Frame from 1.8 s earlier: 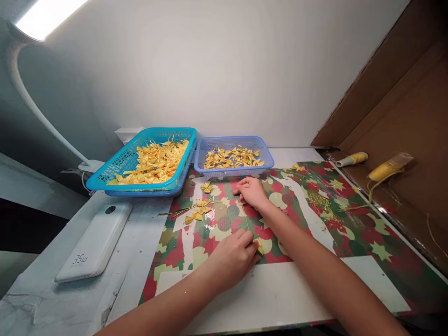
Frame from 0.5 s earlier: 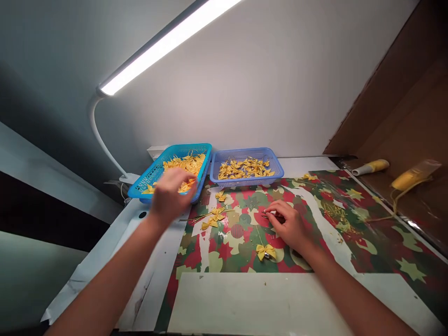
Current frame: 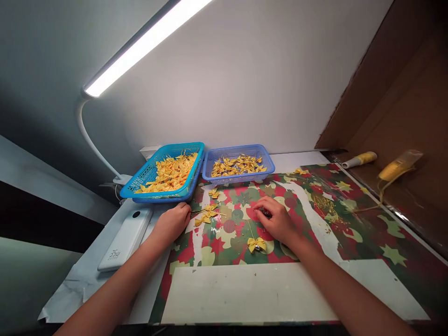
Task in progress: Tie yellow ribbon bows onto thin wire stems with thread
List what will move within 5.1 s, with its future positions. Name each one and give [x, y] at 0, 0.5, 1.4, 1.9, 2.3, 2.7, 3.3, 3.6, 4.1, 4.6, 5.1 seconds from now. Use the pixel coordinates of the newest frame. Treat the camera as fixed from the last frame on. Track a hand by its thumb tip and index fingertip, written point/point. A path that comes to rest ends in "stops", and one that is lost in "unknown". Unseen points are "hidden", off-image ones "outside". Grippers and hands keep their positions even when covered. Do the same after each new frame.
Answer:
thin gold wire stem: [195, 212] [197, 217] [233, 202] [240, 218] [244, 217] [246, 224] [245, 226] [250, 224] [249, 223] [247, 222] [248, 230]
left hand: [189, 212]/[190, 215] [191, 207]/[190, 209] [231, 202]/[229, 206] [237, 210]/[234, 213] [243, 215]/[243, 214] [245, 222]/[248, 215] [241, 226]/[245, 218] [246, 223]/[248, 219] [242, 221]/[245, 221] [245, 222]/[246, 219] [243, 221]/[244, 227]
right hand: [259, 210]/[254, 213] [258, 209]/[252, 210] [255, 209]/[249, 210] [245, 218]/[247, 220] [249, 215]/[248, 215] [250, 219]/[246, 218] [248, 222]/[246, 223] [250, 218]/[246, 222] [248, 218]/[244, 224] [248, 220]/[245, 225] [249, 222]/[246, 224]

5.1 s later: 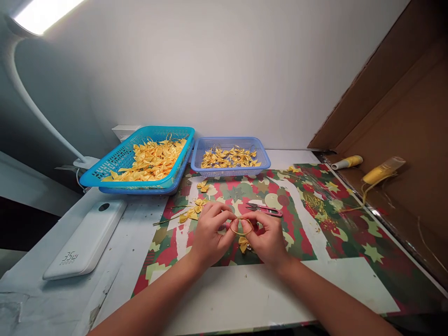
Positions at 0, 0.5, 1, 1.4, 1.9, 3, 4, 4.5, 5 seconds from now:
yellow ribbon bow with silver bell: [244, 244] [248, 243] [242, 226] [238, 222] [237, 220] [241, 224] [235, 215] [235, 213] [246, 227]
thin gold wire stem: [241, 229] [250, 218] [251, 222] [243, 226] [243, 224] hidden hidden [241, 220] [246, 246]
needle with fine thread: hidden [242, 227] hidden hidden hidden hidden [257, 215] [255, 213] hidden
left hand: [236, 219]/[237, 226] [243, 246]/[239, 238] [240, 232]/[237, 233] [243, 228]/[236, 227] [240, 223]/[237, 227] [236, 227]/[236, 238] [230, 221]/[229, 226] [227, 216]/[230, 223] [235, 227]/[239, 233]
right hand: [243, 221]/[239, 222] [253, 217]/[253, 221] [248, 221]/[250, 226] [245, 222]/[243, 226] [243, 220]/[242, 225] [242, 220]/[244, 229] [283, 201]/[281, 210] [293, 211]/[294, 221] [257, 218]/[254, 228]

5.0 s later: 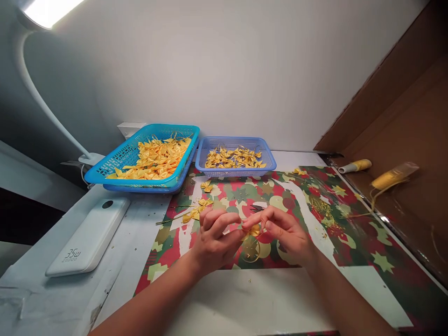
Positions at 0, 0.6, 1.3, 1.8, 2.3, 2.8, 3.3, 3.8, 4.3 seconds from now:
yellow ribbon bow with silver bell: [252, 231] [249, 226] [240, 216] [239, 213] [249, 234] [252, 231] [251, 230] [245, 225] [244, 227]
thin gold wire stem: [251, 250] [250, 245] hidden hidden [236, 231] [242, 229] [238, 227] [235, 223] [232, 230]
needle with fine thread: hidden hidden [260, 218] [256, 226] hidden hidden hidden [254, 228] [255, 230]
left hand: [240, 230]/[245, 236] [239, 228]/[243, 237] [241, 218]/[235, 226] [241, 214]/[229, 219] [249, 237]/[243, 235] [249, 234]/[242, 233] [249, 235]/[242, 235] [246, 228]/[233, 233] [245, 229]/[234, 234]
right hand: [264, 222]/[261, 232] [279, 204]/[276, 213] [286, 218]/[280, 226] [279, 214]/[276, 226] [256, 212]/[259, 220] [254, 207]/[256, 214] [265, 203]/[265, 210] [260, 232]/[263, 245] [265, 234]/[269, 248]

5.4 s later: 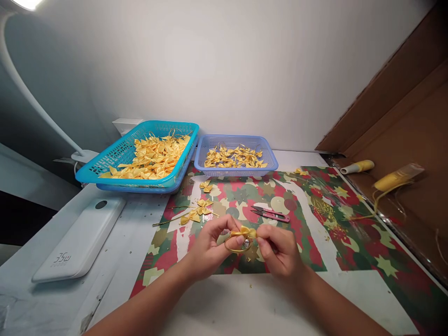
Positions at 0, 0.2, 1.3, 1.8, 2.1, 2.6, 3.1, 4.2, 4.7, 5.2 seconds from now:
thin gold wire stem: [234, 244] [233, 242] [226, 226] [225, 228] [224, 228] [223, 228] [224, 224] stops
left hand: [245, 238]/[235, 242] [245, 237]/[234, 242] [242, 233]/[230, 237] [240, 236]/[232, 240] [242, 234]/[230, 238] [240, 234]/[233, 239] [237, 234]/[230, 237] stops
right hand: [261, 240]/[263, 251] [258, 237]/[257, 249] [260, 233]/[258, 245] [262, 235]/[261, 249] [263, 235]/[262, 251] [259, 234]/[260, 247] [258, 234]/[259, 246] [260, 235]/[265, 247] [254, 233]/[256, 245] [256, 234]/[260, 247]

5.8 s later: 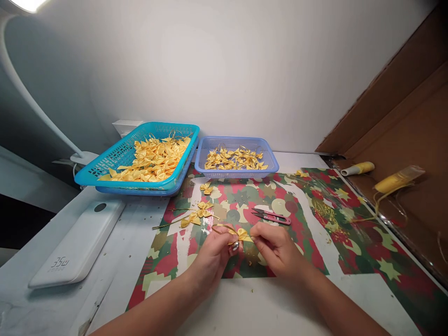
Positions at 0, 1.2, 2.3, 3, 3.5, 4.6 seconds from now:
needle with fine thread: [251, 238] [250, 231] [243, 236] [259, 232] [255, 226] [254, 235]
left hand: [241, 237]/[230, 244] [238, 230]/[230, 236] [240, 231]/[234, 240] [243, 230]/[234, 238] [245, 228]/[234, 237] [240, 228]/[230, 234]
right hand: [255, 237]/[259, 250] [260, 231]/[258, 224] [254, 239]/[243, 234] [273, 231]/[265, 237] [264, 216]/[257, 215] [268, 233]/[265, 234]

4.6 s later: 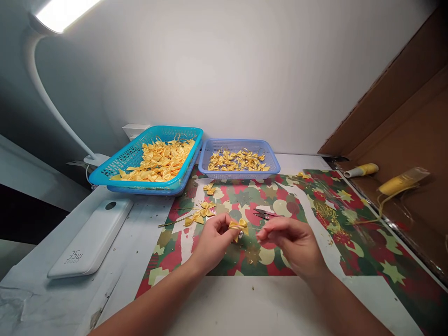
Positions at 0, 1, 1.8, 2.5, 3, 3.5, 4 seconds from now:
yellow ribbon bow with silver bell: [240, 228] [242, 228] [250, 241] [246, 225] [246, 223] [244, 225] [246, 227]
needle with fine thread: [255, 232] [273, 222] [279, 228] [261, 223] [249, 231] [270, 225] [250, 233]
left hand: [242, 227]/[232, 233] [243, 229]/[232, 229] [254, 240]/[250, 239] [247, 228]/[243, 225] [246, 228]/[243, 222] [242, 226]/[239, 228] [246, 233]/[244, 225]
right hand: [268, 231]/[265, 232] [306, 220]/[305, 219] [315, 209]/[315, 214] [267, 220]/[266, 227] [256, 236]/[250, 240] [300, 222]/[295, 223] [254, 236]/[252, 243]

